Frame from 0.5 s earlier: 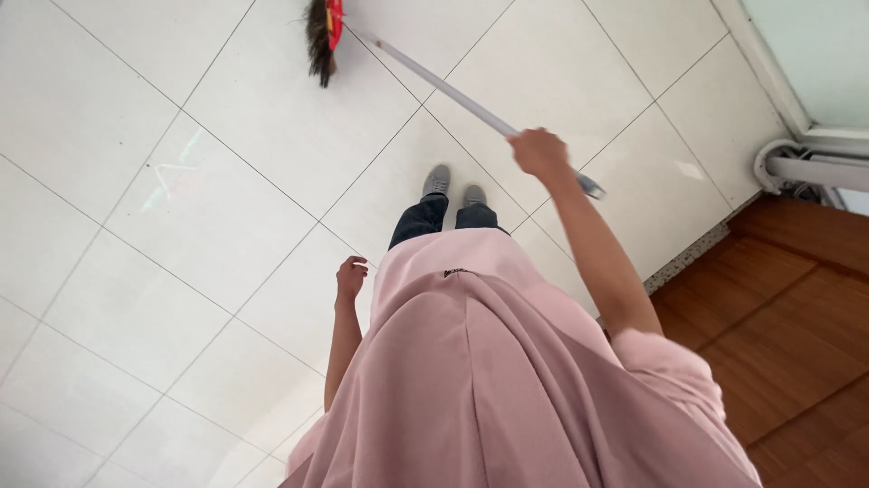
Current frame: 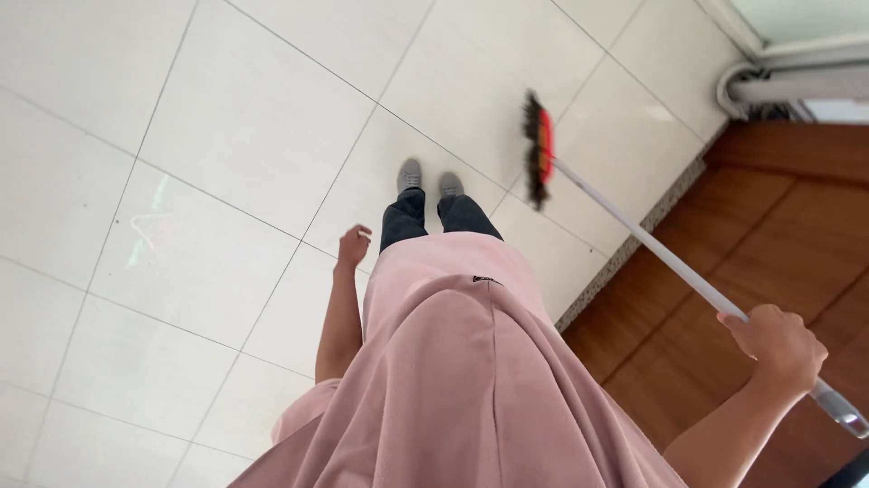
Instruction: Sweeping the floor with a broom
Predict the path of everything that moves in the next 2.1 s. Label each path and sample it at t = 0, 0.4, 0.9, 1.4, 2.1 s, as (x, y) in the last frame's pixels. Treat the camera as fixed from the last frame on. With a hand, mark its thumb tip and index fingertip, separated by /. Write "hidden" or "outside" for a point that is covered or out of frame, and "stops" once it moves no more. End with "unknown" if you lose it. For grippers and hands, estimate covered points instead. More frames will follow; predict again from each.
red broom with black bristles and gray handle: (633, 228) (671, 325) (630, 340) (513, 254) (371, 158)
left hand: (360, 238)/(372, 233) (355, 266)/(362, 258) (392, 350)/(394, 344) (391, 351)/(397, 342) (366, 349)/(369, 340)
right hand: (726, 309)/(752, 340) (683, 380)/(691, 387) (661, 410)/(667, 410) (581, 316)/(592, 325) (488, 237)/(489, 231)

